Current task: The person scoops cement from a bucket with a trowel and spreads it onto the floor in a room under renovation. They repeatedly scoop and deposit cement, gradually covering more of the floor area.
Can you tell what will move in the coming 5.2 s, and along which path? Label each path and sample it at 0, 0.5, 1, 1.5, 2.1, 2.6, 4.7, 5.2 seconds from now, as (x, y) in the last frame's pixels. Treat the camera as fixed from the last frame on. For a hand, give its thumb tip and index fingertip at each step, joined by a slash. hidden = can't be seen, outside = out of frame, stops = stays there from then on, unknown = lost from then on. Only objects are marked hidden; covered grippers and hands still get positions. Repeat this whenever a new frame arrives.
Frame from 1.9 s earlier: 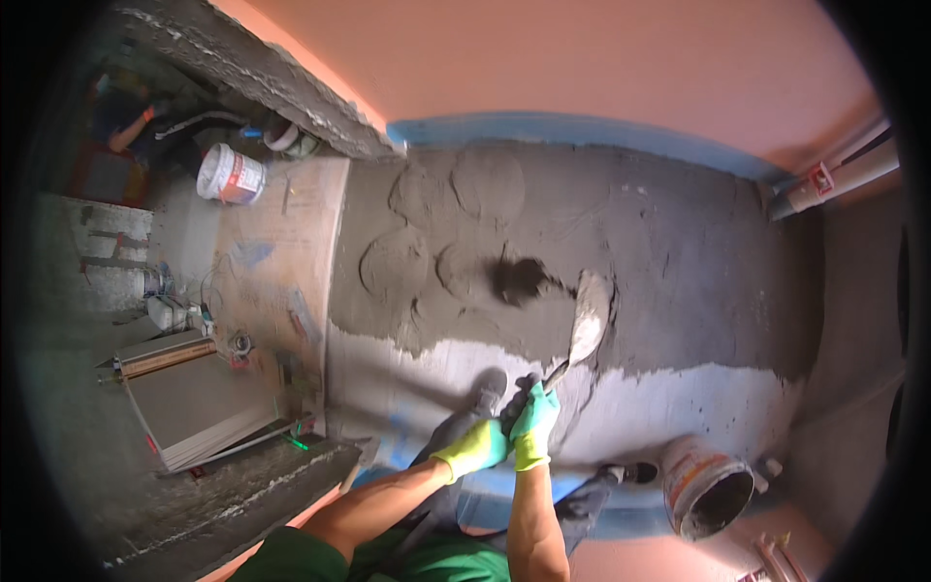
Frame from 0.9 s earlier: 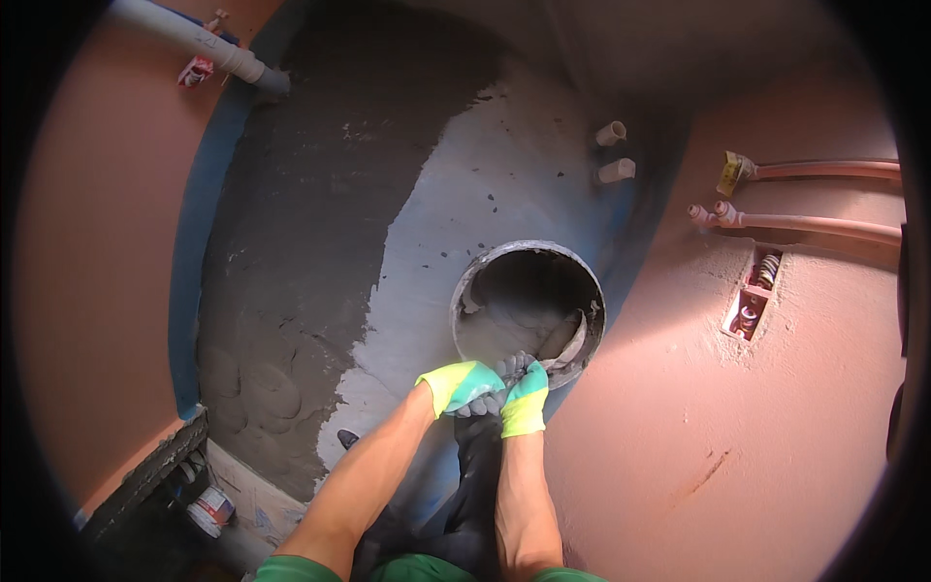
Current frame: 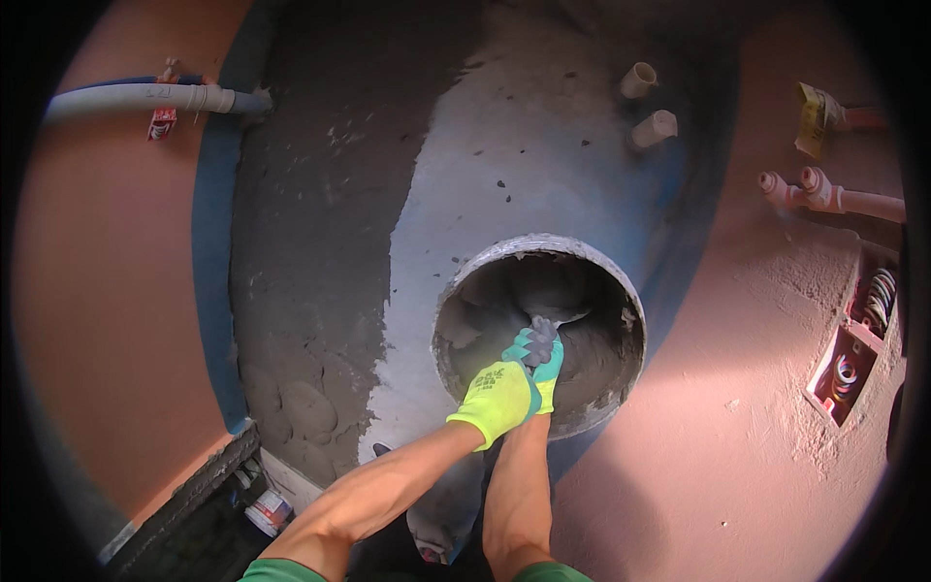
metal scoop trowel with dark handle: (550, 308) (538, 331) (256, 422) (185, 411) (589, 344) (585, 308) (421, 423) (585, 295)
left hand: (530, 380)/(523, 374) (494, 452)/(483, 444) (316, 508)/(314, 498) (270, 492)/(266, 492) (542, 487)/(539, 497) (600, 387)/(594, 396) (440, 556)/(442, 545) (594, 377)/(593, 387)
right hand: (547, 321)/(546, 328) (520, 365)/(521, 390) (269, 468)/(272, 464) (215, 459)/(223, 461) (562, 396)/(561, 398) (589, 354)/(586, 361) (420, 486)/(414, 478) (580, 326)/(574, 339)

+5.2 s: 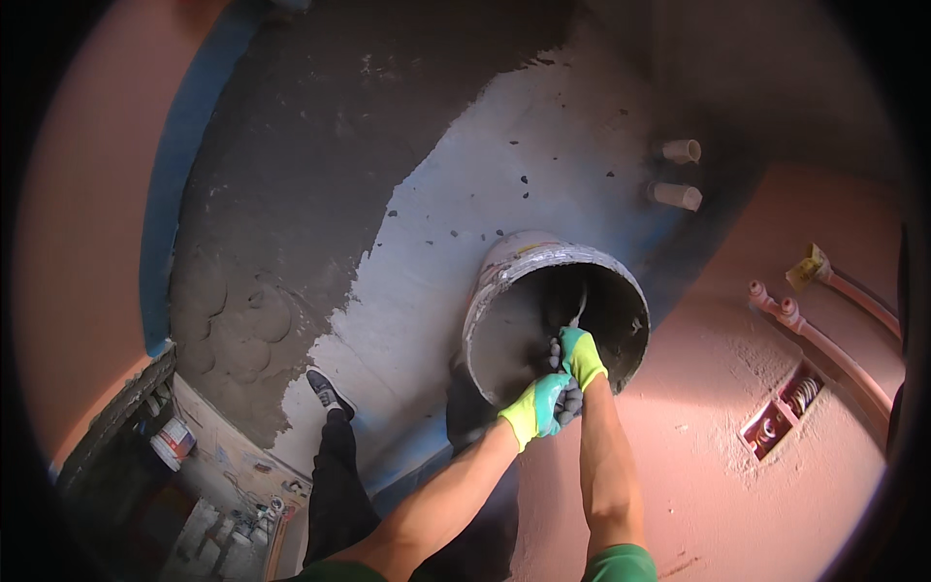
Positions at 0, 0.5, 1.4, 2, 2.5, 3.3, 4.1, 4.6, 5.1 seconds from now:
metal scoop trowel with dark handle: (576, 308) (533, 311) (291, 363) (143, 310) (567, 379) (550, 307) (512, 418) (241, 306) (364, 376)
left hand: (571, 381)/(570, 389) (550, 390)/(549, 393) (358, 529)/(358, 522) (233, 450)/(230, 442) (450, 491)/(454, 493) (548, 377)/(547, 382) outside/(558, 568) (284, 421)/(292, 416) (340, 495)/(338, 483)
right hand: (558, 331)/(551, 341) (514, 344)/(509, 350) (292, 451)/(295, 453) (159, 391)/(169, 395) (509, 402)/(490, 399) (524, 338)/(516, 342) (516, 484)/(506, 488) (255, 355)/(258, 365) (336, 429)/(333, 423)

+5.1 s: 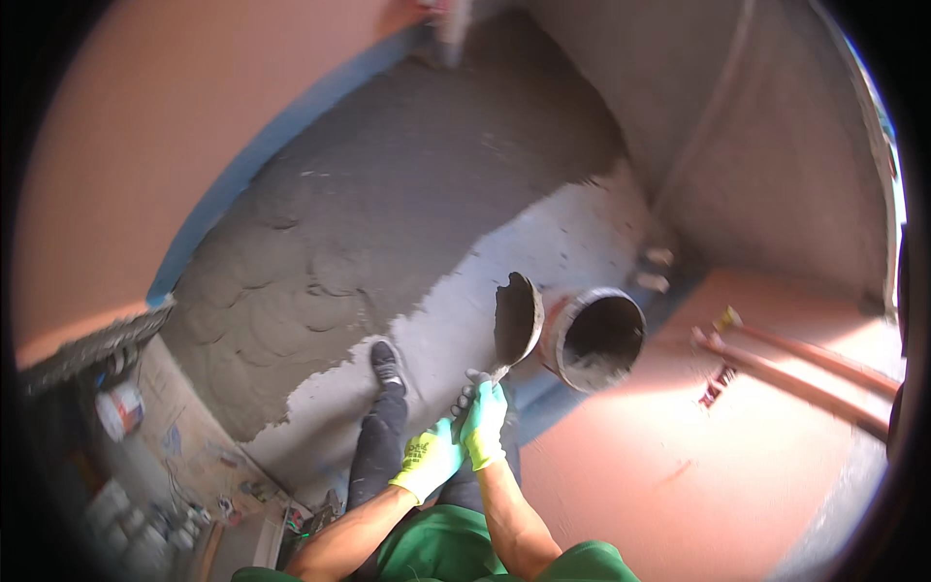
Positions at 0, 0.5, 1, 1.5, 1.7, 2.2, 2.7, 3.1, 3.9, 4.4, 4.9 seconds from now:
metal scoop trowel with dark handle: (515, 338) (608, 342) (589, 357) (605, 348) (584, 359) (594, 361) (587, 340) (562, 332) (571, 330) (608, 369) (617, 387)
white and orange cement bucket: (592, 339) (592, 339) (592, 339) (592, 339) (592, 339) (592, 339) (592, 339) (588, 337) (589, 334) (583, 333) (495, 344)
left hand: (458, 438)/(449, 432) (589, 416)/(587, 421) (594, 408)/(594, 411) (615, 410)/(618, 412) (604, 415)/(605, 415) (638, 438)/(615, 443) (521, 396)/(519, 387) (526, 348)/(517, 332) (523, 331)/(521, 329) (539, 324)/(537, 335) (439, 364)/(454, 379)
right hand: (482, 375)/(470, 375) (590, 367)/(587, 378) (576, 374)/(570, 386) (592, 382)/(589, 386) (576, 390)/(573, 396) (596, 388)/(587, 396) (571, 352)/(565, 352) (549, 336)/(549, 338) (565, 347)/(567, 349) (615, 410)/(611, 416) (618, 441)/(622, 447)

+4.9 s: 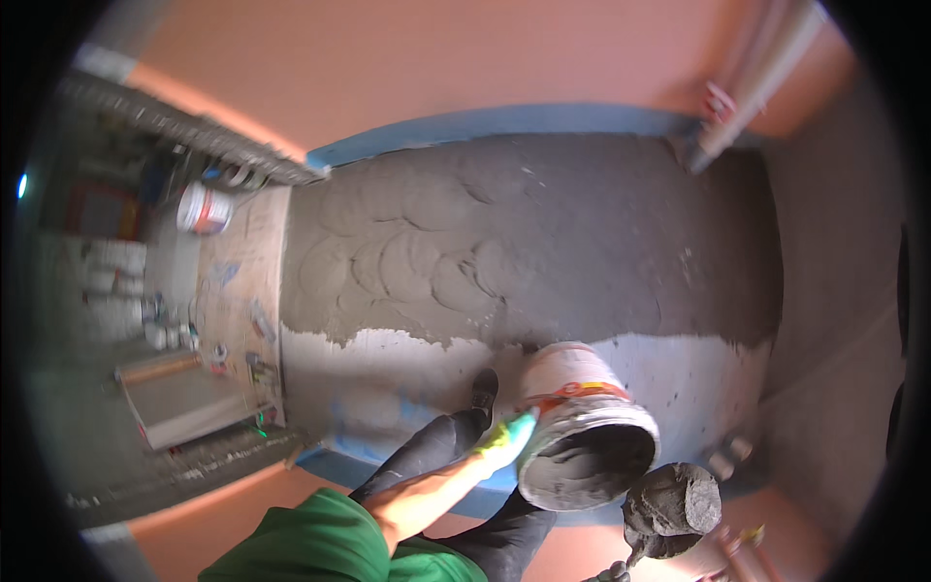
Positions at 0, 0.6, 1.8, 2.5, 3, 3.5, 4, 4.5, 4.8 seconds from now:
metal scoop trowel with dark handle: (659, 531) (736, 116) (593, 194) (591, 222) (580, 245) (533, 165) (374, 331) (348, 360) (357, 341)
white and orange cement bucket: (585, 429) (354, 363) (351, 386) (353, 382) (357, 377) (358, 373) (352, 380) (350, 390) (349, 390)
left hand: (535, 412)/(532, 432) (307, 396)/(312, 394) (312, 430)/(309, 419) (319, 421)/(313, 413) (322, 411)/(323, 411) (325, 400)/(328, 405) (328, 392)/(326, 403) (329, 391)/(321, 398) (331, 388)/(318, 392)
right hand: (621, 576)/outside (674, 225)/(660, 226) (597, 216)/(596, 227) (599, 255)/(600, 263) (586, 273)/(587, 282) (546, 222)/(545, 230) (412, 316)/(412, 312) (356, 368)/(356, 367) (368, 358)/(368, 357)

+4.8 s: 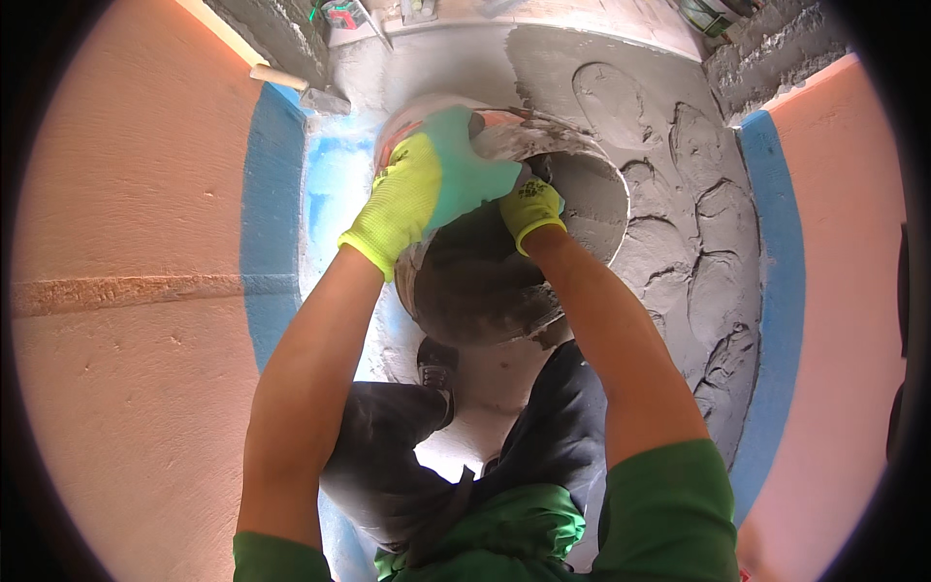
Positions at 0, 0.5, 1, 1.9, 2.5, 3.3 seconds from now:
metal scoop trowel with dark handle: (535, 175) (543, 205) (541, 246) (526, 379) (633, 464) (555, 260)
left hand: (497, 172)/(469, 128) (523, 200)/(496, 148) (494, 246)/(474, 187) (445, 148)/(424, 130) (461, 145)/(439, 137) (486, 169)/(451, 152)
right hand: (507, 197)/(505, 193) (508, 223)/(507, 222) (481, 261)/(474, 266) (533, 452)/(530, 473) (609, 479)/(604, 480) (578, 340)/(584, 337)

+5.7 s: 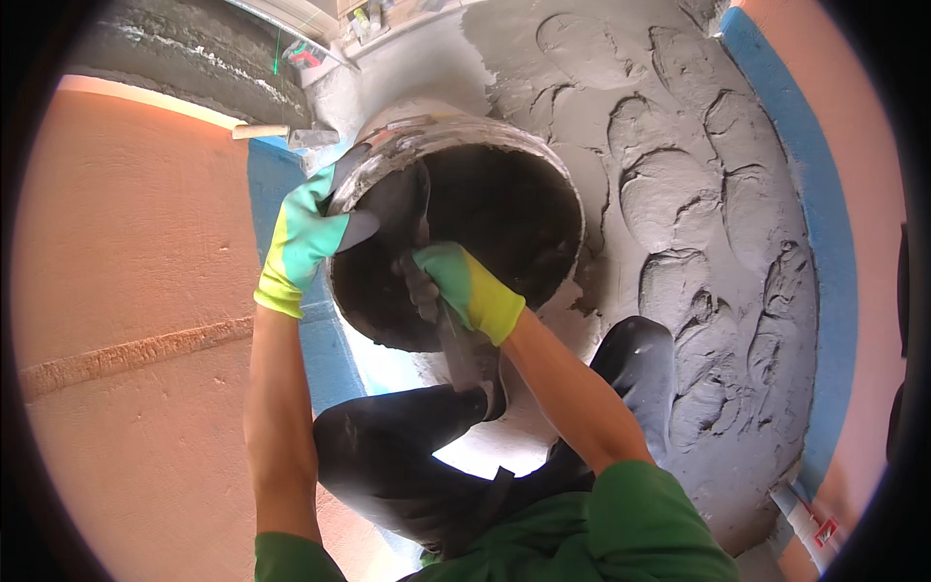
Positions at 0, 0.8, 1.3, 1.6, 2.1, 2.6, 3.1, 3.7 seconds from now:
metal scoop trowel with dark handle: (413, 230) (605, 355) (758, 312) (799, 322) (502, 197) hidden hidden (440, 280)
white and orange cement bucket: (452, 230) (465, 191) (479, 200) (484, 200) (481, 216) (462, 217) (446, 215) (454, 233)
left hand: (367, 226)/(370, 166) (366, 132)/(373, 115) (402, 143)/(400, 127) (412, 146)/(400, 125) (432, 176)/(412, 155) (419, 214)/(400, 186) (382, 250)/(381, 193) (398, 228)/(397, 189)
right hand: (407, 257)/(401, 272) (613, 446)/(603, 450) (745, 331)/(735, 346) (770, 369)/(751, 372) (528, 238)/(529, 229) (457, 244)/(458, 244) (416, 258)/(410, 247) (443, 337)/(447, 341)

